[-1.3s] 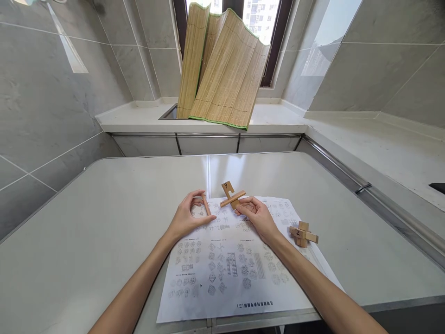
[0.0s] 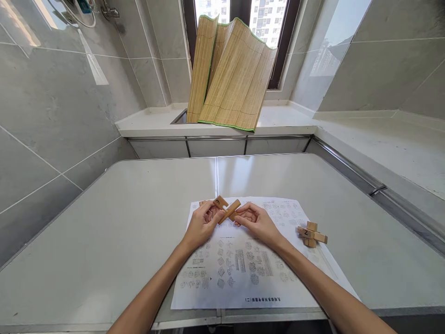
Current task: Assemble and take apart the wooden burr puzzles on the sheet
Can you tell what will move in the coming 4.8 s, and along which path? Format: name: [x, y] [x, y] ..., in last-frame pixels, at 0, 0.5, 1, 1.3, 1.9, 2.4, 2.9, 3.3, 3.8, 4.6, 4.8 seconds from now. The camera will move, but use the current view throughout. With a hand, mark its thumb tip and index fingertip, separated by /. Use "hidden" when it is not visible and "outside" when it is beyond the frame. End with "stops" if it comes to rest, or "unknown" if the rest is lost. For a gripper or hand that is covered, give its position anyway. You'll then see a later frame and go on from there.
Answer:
notched wooden puzzle piece: [202, 205] [202, 205] [202, 205] [202, 205] [202, 205] [197, 217] [199, 216] [200, 215] [204, 211] hidden hidden
notched wooden puzzle piece: [225, 207] [226, 214] [227, 215] [225, 212] [208, 214] [207, 215] [207, 215] [207, 215] [209, 212] [219, 228] [219, 228]
slotted wooden puzzle piece: [229, 212] [227, 217] [239, 221] [237, 219] [231, 223] [233, 224] [232, 224] [232, 224] [234, 221] [231, 225] [228, 225]
left hand: [222, 210]/[222, 213] [221, 210]/[220, 218] [221, 208]/[221, 214] [219, 207]/[219, 212] [195, 196]/[194, 209] [196, 201]/[196, 212] [197, 204]/[193, 211] [199, 204]/[196, 205] [216, 214]/[216, 202] [236, 246]/[235, 212] [233, 239]/[234, 213]
right hand: [236, 218]/[240, 215] [234, 233]/[228, 213] [238, 222]/[236, 210] [239, 219]/[235, 211] [232, 221]/[230, 204] [233, 221]/[230, 207] [232, 222]/[230, 208] [232, 221]/[230, 208] [236, 219]/[233, 204] [233, 222]/[229, 213] [233, 223]/[229, 213]

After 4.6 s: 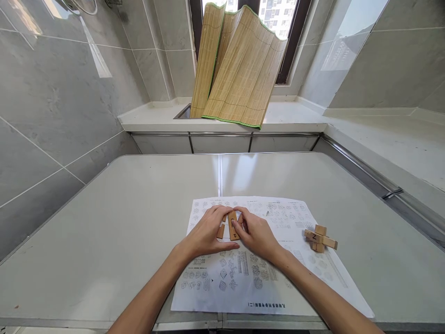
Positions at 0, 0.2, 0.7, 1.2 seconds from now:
notched wooden puzzle piece: [222, 227] [221, 228] [209, 214] [210, 216]
slotted wooden puzzle piece: [234, 225] [231, 225] [214, 211] [214, 213]
left hand: [239, 248]/[238, 212] [236, 240]/[237, 213] [220, 215]/[216, 202] [222, 216]/[220, 204]
right hand: [236, 222]/[232, 213] [236, 223]/[232, 212] [239, 224]/[233, 216] [281, 232]/[277, 226]

